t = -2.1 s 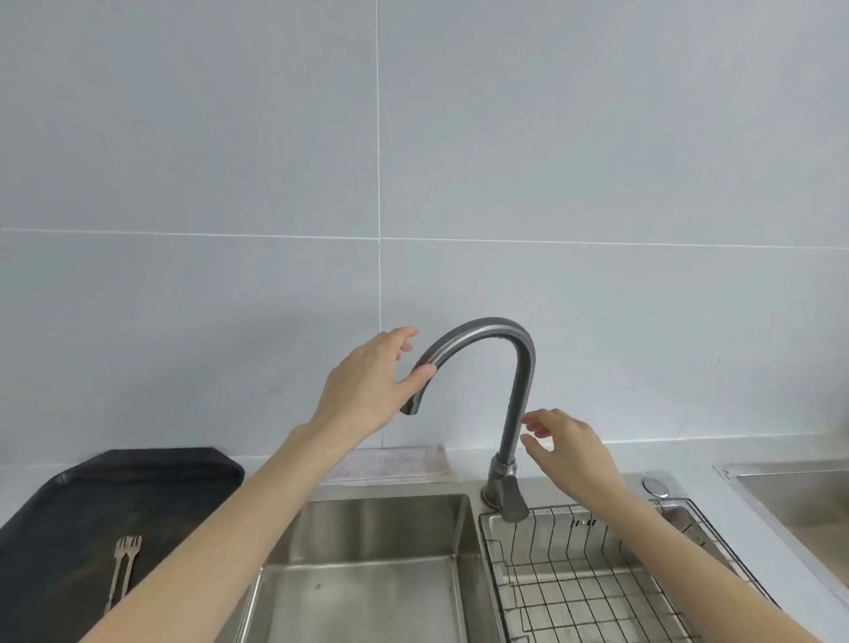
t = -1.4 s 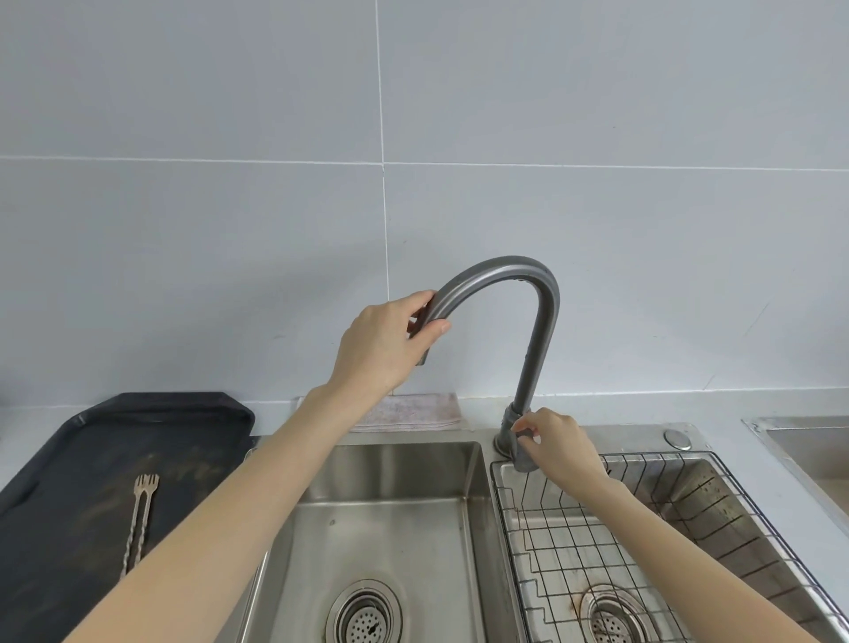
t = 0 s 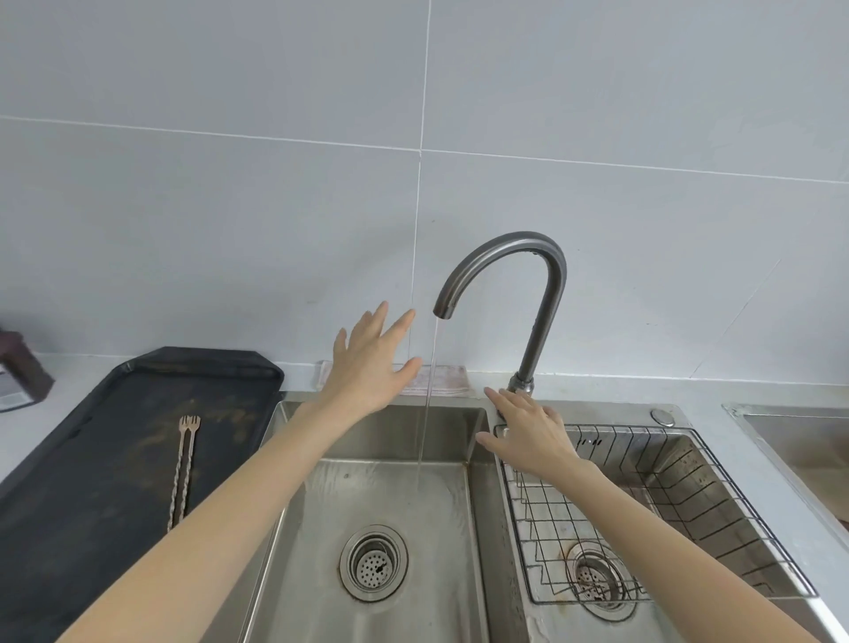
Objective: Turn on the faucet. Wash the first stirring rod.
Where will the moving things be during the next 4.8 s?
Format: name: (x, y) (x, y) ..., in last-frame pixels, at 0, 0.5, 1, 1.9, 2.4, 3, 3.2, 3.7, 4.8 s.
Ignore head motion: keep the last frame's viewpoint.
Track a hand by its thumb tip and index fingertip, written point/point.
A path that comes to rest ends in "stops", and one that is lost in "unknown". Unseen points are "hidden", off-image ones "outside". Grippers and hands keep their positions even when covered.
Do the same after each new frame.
twisted metal stirring rod: (187, 475) (187, 475) (187, 475) (196, 489) (255, 460) (372, 466) (388, 457) (400, 434) (420, 406)
left hand: (414, 357)/(405, 307) (315, 440)/(293, 385) (193, 479)/(187, 474) (183, 508)/(187, 520) (248, 477)/(251, 483) (362, 492)/(363, 495) (378, 485)/(379, 493) (391, 460)/(393, 465) (412, 421)/(416, 418)
right hand: (476, 430)/(484, 384) (373, 471)/(385, 430) (259, 492)/(257, 483) (179, 534)/(186, 541) (261, 461)/(252, 457) (395, 399)/(392, 402) (417, 369)/(413, 371) (416, 370)/(409, 373) (417, 390)/(432, 376)

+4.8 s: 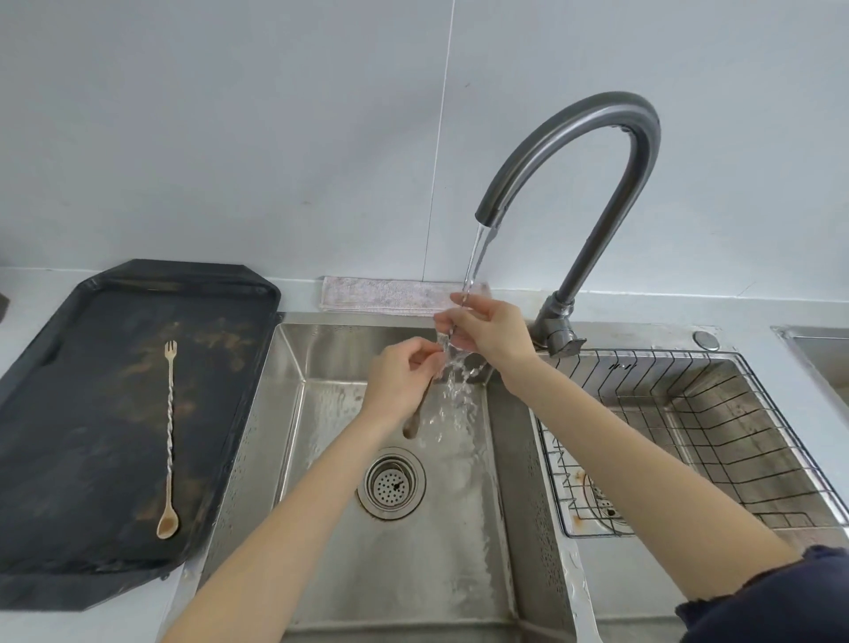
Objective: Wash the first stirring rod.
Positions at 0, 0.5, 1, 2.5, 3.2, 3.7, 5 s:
twisted metal stirring rod: (451, 331) (451, 334) (455, 356) (466, 334) (461, 299) (414, 256) (390, 437)
left hand: (445, 350)/(448, 346) (447, 326)/(467, 330) (469, 298)/(469, 301) (478, 260)/(489, 265) (465, 254)/(477, 248) (400, 239)/(411, 244) (334, 432)/(335, 431)
right hand: (450, 313)/(464, 295) (456, 344)/(433, 346) (448, 375)/(448, 381) (452, 393)/(449, 389) (455, 364)/(461, 368) (471, 275)/(467, 274) (449, 435)/(448, 437)

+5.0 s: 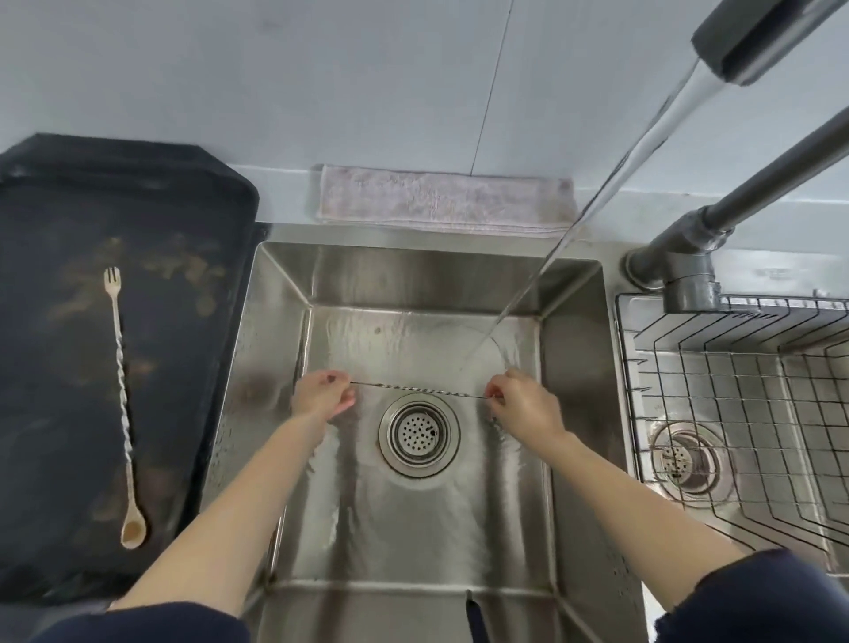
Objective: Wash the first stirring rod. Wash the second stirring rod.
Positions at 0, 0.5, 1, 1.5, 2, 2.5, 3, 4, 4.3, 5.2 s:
twisted metal stirring rod: (417, 390) (415, 401) (431, 402) stops
twisted metal stirring rod: (123, 402) (123, 402) (123, 402) (123, 402) (123, 402) (123, 408) (137, 362) (526, 372) (535, 361) (543, 341)
left hand: (348, 381)/(349, 377) (346, 395)/(343, 390) (355, 399)/(339, 379) (246, 412)/(230, 360) (120, 410)/(104, 405) (133, 406)/(120, 414) (145, 364)/(158, 363) (573, 230)/(595, 265) (582, 273)/(581, 272) (512, 317)/(525, 312)
right hand: (490, 393)/(489, 392) (501, 398)/(489, 398) (471, 418)/(472, 379) (347, 444)/(356, 393) (122, 476)/(157, 454) (108, 474)/(148, 442) (166, 436)/(182, 425) (523, 454)/(504, 444) (534, 445)/(512, 434) (571, 359)/(550, 356)

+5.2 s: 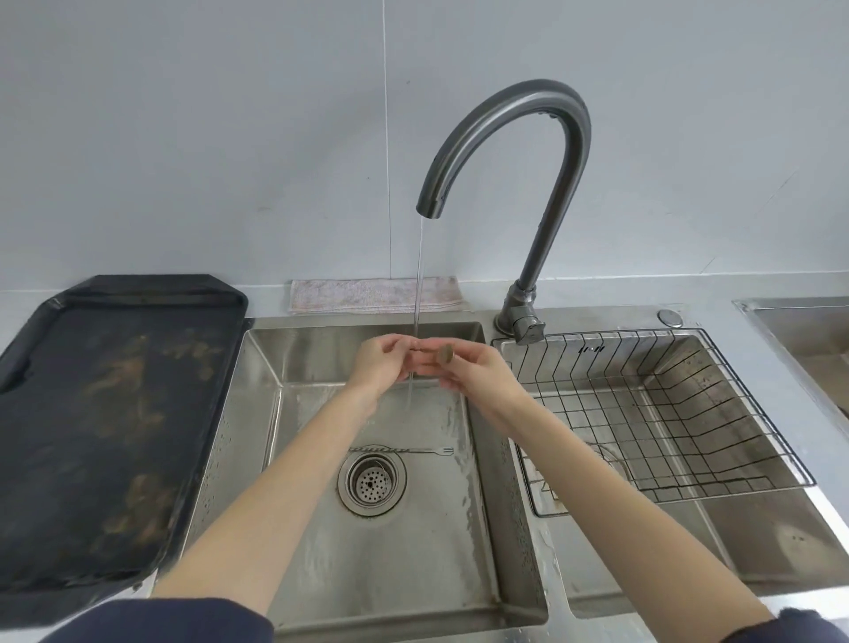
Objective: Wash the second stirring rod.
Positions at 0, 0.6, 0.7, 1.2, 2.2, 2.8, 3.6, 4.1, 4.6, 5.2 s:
twisted metal stirring rod: (424, 351) (412, 338) (412, 339) (422, 338) (419, 333) (414, 358) (371, 471) (371, 489) (386, 489) (386, 489)
left hand: (406, 340)/(418, 341) (417, 327)/(419, 350) (415, 323)/(423, 340) (426, 317)/(421, 342) (424, 313)/(426, 326) (388, 299)/(399, 305) (311, 461)/(318, 457) (315, 486)/(319, 479) (324, 455)/(324, 446) (391, 271)/(380, 240)
right hand: (434, 353)/(415, 345) (411, 255)/(405, 258) (409, 256)/(406, 261) (416, 269)/(415, 268) (436, 329)/(425, 324) (431, 397)/(425, 398) (420, 465)/(419, 468) (423, 477)/(416, 478) (422, 462)/(418, 458) (481, 359)/(475, 348)

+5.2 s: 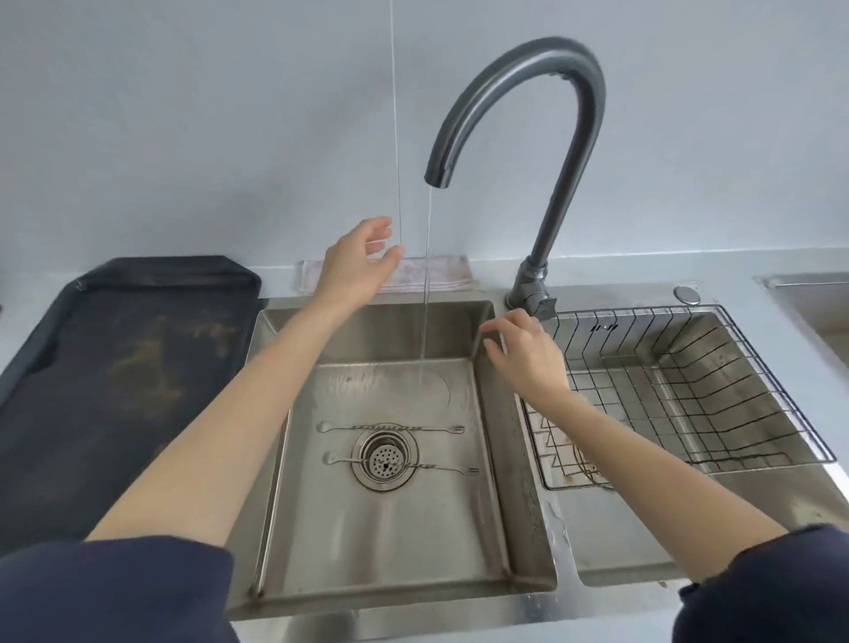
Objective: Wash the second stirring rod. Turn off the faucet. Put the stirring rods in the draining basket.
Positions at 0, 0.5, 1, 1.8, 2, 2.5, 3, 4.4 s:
twisted metal stirring rod: (401, 464) (401, 464) (401, 464) (401, 464) (401, 464) (401, 464) (402, 472) (460, 371)
left hand: (403, 242)/(392, 211) (461, 157)/(453, 152) (461, 158)/(453, 143) (405, 291)/(397, 259) (389, 366)/(382, 339) (373, 447)/(372, 428) (372, 457)/(374, 456) (430, 361)/(431, 362)
right hand: (495, 332)/(488, 322) (556, 295)/(543, 295) (551, 274)/(536, 276) (465, 362)/(452, 353) (442, 380)/(433, 367) (427, 442)/(424, 432) (436, 456)/(429, 453) (519, 372)/(510, 368)

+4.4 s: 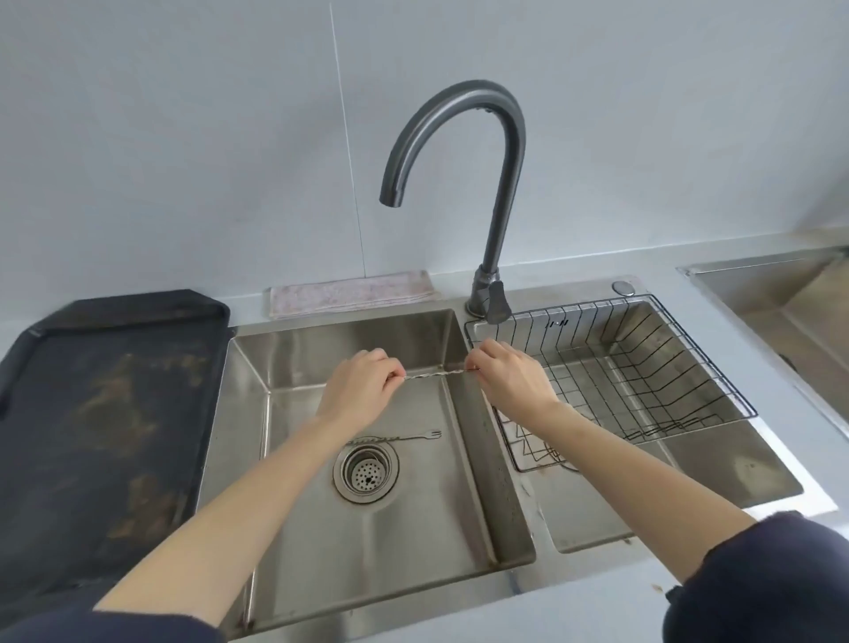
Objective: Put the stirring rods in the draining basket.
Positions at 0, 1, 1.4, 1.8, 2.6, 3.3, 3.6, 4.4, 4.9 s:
twisted metal stirring rod: (434, 374) (575, 364) (563, 383) (564, 384) (579, 381) stops
left hand: (405, 365)/(406, 368) (563, 356)/(560, 358) (551, 371)/(548, 374) (546, 373)/(545, 375) (478, 373)/(475, 349) (347, 419)/(350, 393) (334, 433)/(334, 413) (335, 439)/(335, 436) (322, 431)/(329, 432)
right hand: (486, 367)/(477, 364) (620, 344)/(609, 347) (606, 366)/(597, 369) (610, 368)/(596, 366) (538, 372)/(522, 357) (419, 413)/(410, 393) (406, 421)/(399, 407) (408, 433)/(402, 431) (410, 424)/(401, 421)

